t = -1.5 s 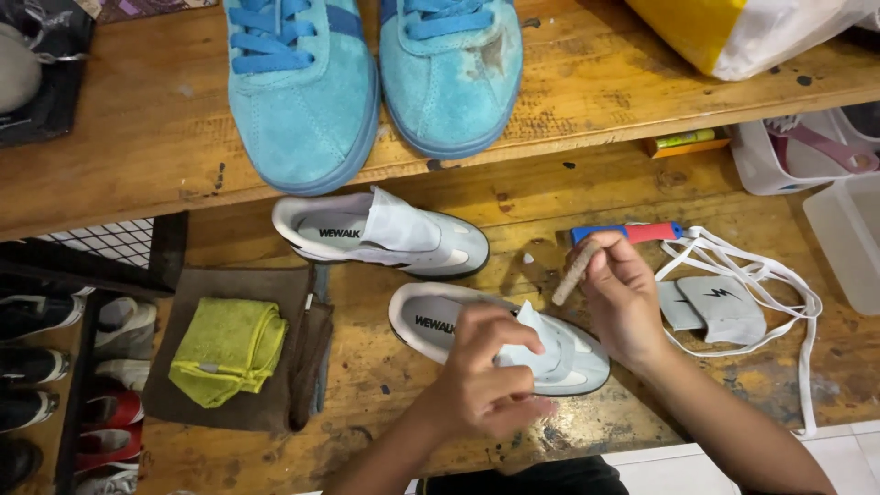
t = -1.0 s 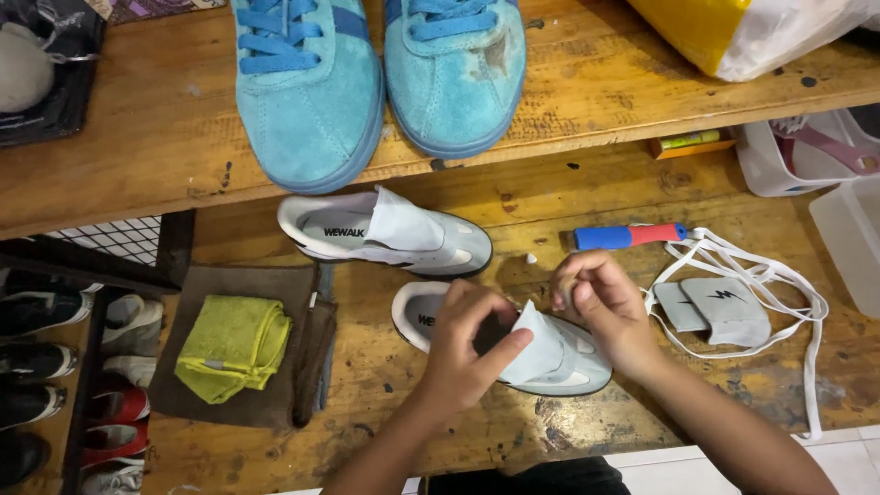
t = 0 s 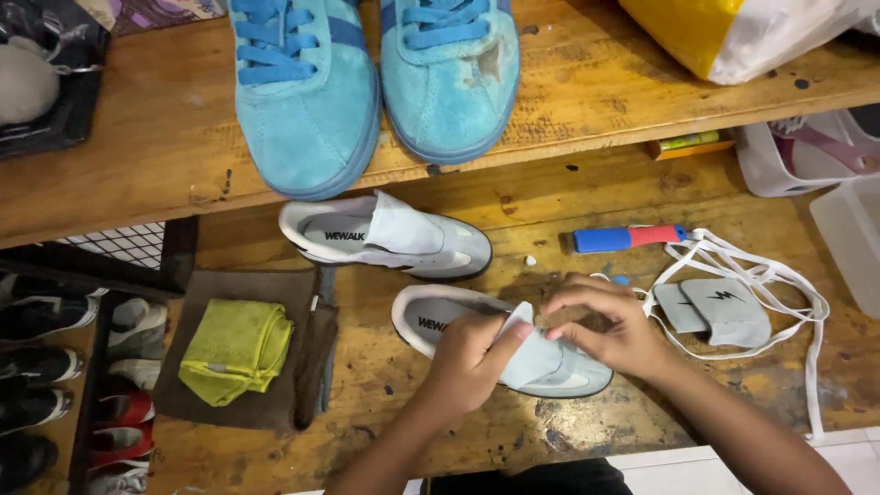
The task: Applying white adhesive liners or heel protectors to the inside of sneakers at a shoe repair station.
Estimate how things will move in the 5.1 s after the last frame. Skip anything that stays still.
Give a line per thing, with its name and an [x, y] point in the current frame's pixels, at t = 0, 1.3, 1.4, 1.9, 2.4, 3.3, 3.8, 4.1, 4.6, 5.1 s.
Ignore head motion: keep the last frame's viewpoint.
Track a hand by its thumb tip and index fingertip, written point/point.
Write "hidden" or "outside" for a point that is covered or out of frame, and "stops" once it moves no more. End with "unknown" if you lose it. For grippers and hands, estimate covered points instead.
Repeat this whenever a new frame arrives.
light grey WEWALK sneaker: [502, 341] [495, 338] [496, 340] [495, 339] [495, 339] [495, 338] [493, 336] [494, 338] [490, 349] [480, 369]
small tan eraser stick: hidden hidden hidden hidden hidden hidden hidden [547, 323] [538, 347] [533, 412]
left hand: [528, 328]/[497, 356] [518, 319]/[495, 356] [518, 317]/[495, 354] [518, 319]/[499, 354] [517, 318]/[507, 351] [515, 319]/[493, 356] [516, 323]/[490, 359] [519, 320]/[489, 354] [516, 334]/[484, 360] [522, 337]/[474, 360]
right hand: [547, 333]/[543, 313] [515, 365]/[517, 362] [523, 347]/[526, 343] [515, 365]/[519, 355] [523, 344]/[530, 336] [529, 342]/[540, 339] [530, 352]/[548, 348] [543, 341]/[548, 325] [533, 360]/[535, 337] [521, 415]/[536, 409]

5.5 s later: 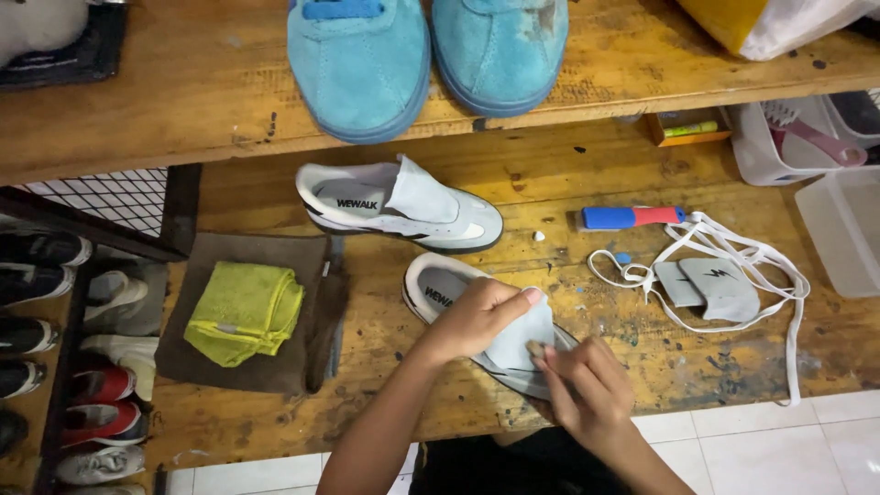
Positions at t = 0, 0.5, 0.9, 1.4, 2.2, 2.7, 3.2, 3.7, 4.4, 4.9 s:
light grey WEWALK sneaker: [500, 331] [497, 329] [500, 328] [498, 329] [506, 332] [508, 332] [506, 309] [493, 326] [487, 337] [485, 340]
small tan eraser stick: [542, 355] [538, 355] [525, 334] [530, 341] [553, 366] [553, 365] [563, 325] [546, 339] [519, 360] [501, 405]
left hand: [540, 296]/[496, 321] [540, 293]/[493, 318] [542, 294]/[513, 330] [540, 294]/[500, 322] [548, 299]/[505, 328] [547, 296]/[502, 319] [546, 287]/[514, 319] [567, 319]/[556, 304] [459, 337]/[536, 300] [447, 354]/[527, 327]
right hand: [538, 359]/[546, 353] [540, 358]/[545, 362] [524, 338]/[534, 339] [532, 347]/[538, 349] [556, 372]/[561, 379] [558, 371]/[562, 376] [569, 320]/[568, 315] [551, 324]/[548, 329] [543, 359]/[521, 358] [508, 406]/[499, 398]

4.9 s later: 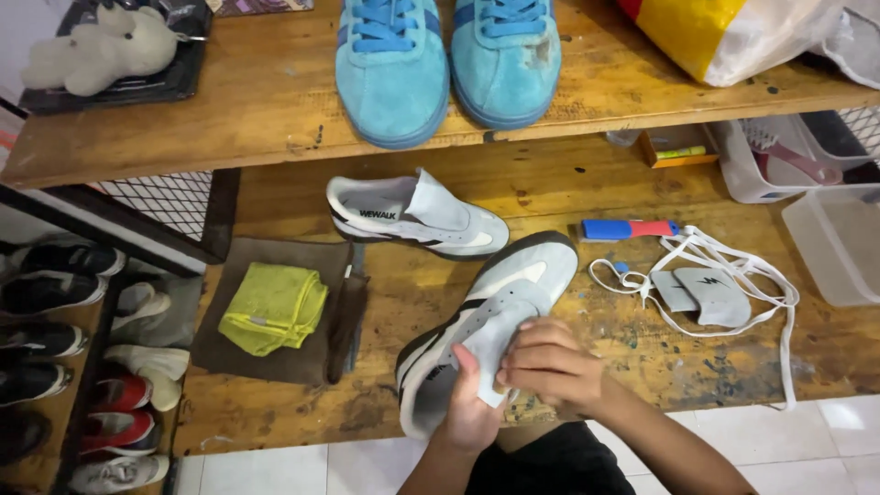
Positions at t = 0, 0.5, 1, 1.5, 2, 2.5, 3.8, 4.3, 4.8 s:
small tan eraser stick: [502, 382] [506, 373] [510, 363] [515, 353] [521, 342] [531, 333] hidden hidden [518, 321]
left hand: [453, 343]/[527, 321] [452, 352]/[526, 324] [452, 351]/[523, 322] [451, 356]/[523, 318] [447, 371]/[518, 318] [449, 375]/[513, 327] [453, 365]/[525, 326] [447, 364]/[509, 314] [447, 371]/[496, 312]
right hand: [508, 383]/[500, 376] [508, 376]/[505, 367] [515, 370]/[507, 359] [521, 362]/[512, 350] [523, 346]/[516, 345] [549, 342]/[527, 337] [538, 364]/[516, 365] [543, 342]/[515, 341] [532, 308]/[513, 322]

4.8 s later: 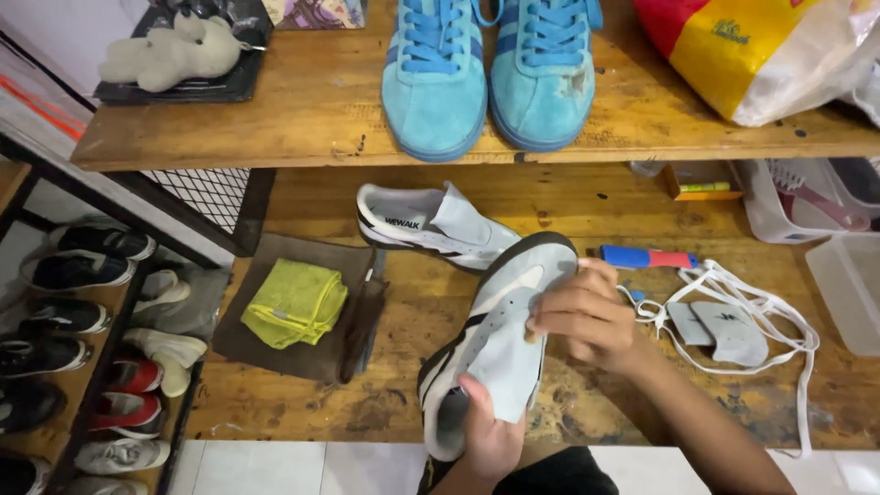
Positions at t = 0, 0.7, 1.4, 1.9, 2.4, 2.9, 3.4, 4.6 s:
light grey WEWALK sneaker: [499, 341] [515, 305] [508, 304] [509, 306] [501, 304] [507, 306] [510, 311] [512, 319]
small tan eraser stick: [532, 333] [527, 355] [534, 307] hidden hidden hidden hidden hidden
left hand: [459, 376]/[510, 324] [474, 338]/[533, 297] [467, 344]/[522, 292] [459, 349]/[511, 299] [452, 350]/[503, 295] [454, 355]/[512, 308] [458, 362]/[506, 311] [554, 350]/[532, 329]
right hand: [547, 322]/[527, 333] [552, 351]/[525, 349] [540, 315]/[531, 323] [571, 279]/[568, 292] [544, 345]/[556, 355] [533, 406]/[559, 410] [568, 315]/[569, 329] [570, 325]/[549, 331]

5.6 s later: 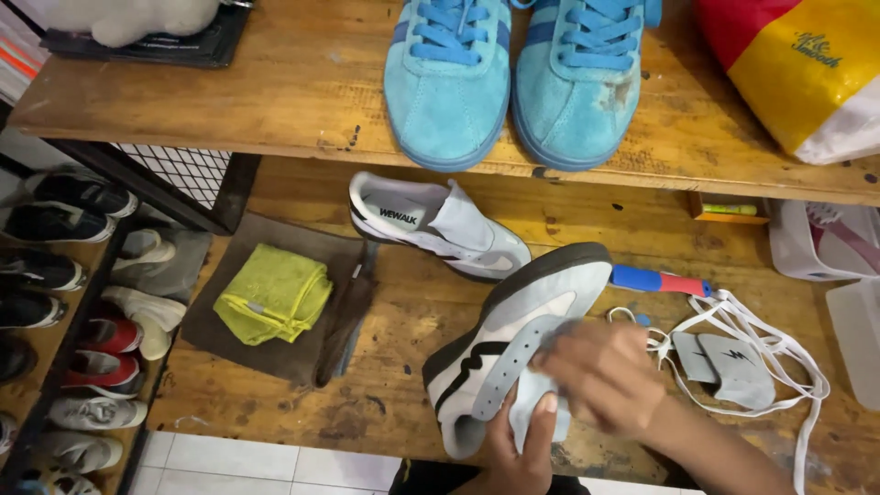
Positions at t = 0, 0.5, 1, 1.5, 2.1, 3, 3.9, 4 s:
small tan eraser stick: hidden hidden [545, 341] hidden hidden hidden [537, 369] [543, 366]
left hand: [548, 403]/[528, 383] [534, 396]/[510, 377] [533, 396]/[505, 373] [546, 406]/[519, 386] [545, 403]/[530, 359] [542, 414]/[520, 365] [560, 410]/[556, 376] [555, 409]/[551, 392]
right hand: [577, 381]/[545, 357] [568, 378]/[543, 354] [570, 332]/[551, 335] [554, 360]/[545, 359] [547, 363]/[539, 372] [546, 415]/[532, 411] [556, 360]/[541, 362] [563, 359]/[544, 360]

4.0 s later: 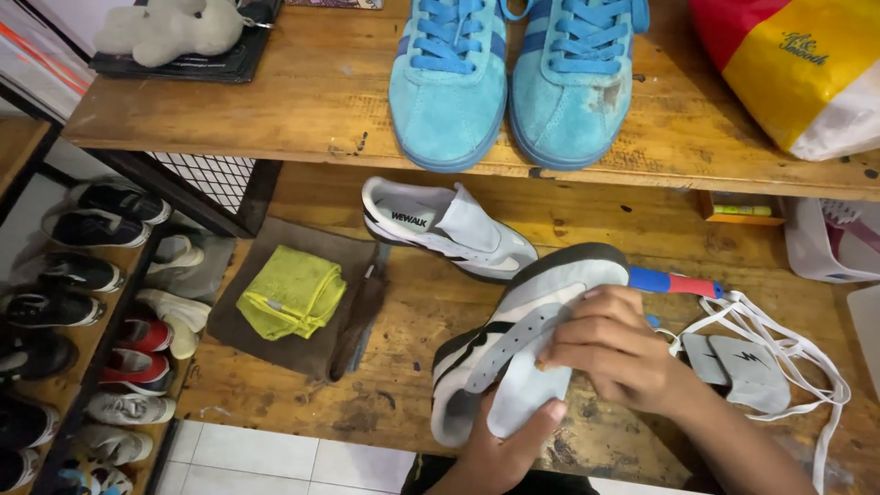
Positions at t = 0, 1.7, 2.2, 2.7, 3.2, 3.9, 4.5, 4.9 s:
light grey WEWALK sneaker: [527, 342] [535, 348] [528, 349] [520, 346] [516, 351] [514, 358] [512, 351] [515, 344]
small tan eraser stick: [543, 362] hidden hidden [543, 351] [535, 387] [527, 397] [525, 374] [541, 374]
left hand: [558, 407]/[555, 390] [560, 414]/[551, 403] [545, 420]/[533, 374] [510, 398]/[507, 366] [498, 390]/[496, 418] [508, 406]/[520, 409] [530, 415]/[526, 368] [541, 419]/[541, 395]
right hand: [563, 356]/[544, 356] [580, 392]/[548, 377] [555, 427]/[529, 422] [565, 351]/[550, 349] [535, 387]/[540, 382] [532, 402]/[538, 392] [531, 386]/[534, 377] [542, 391]/[556, 394]

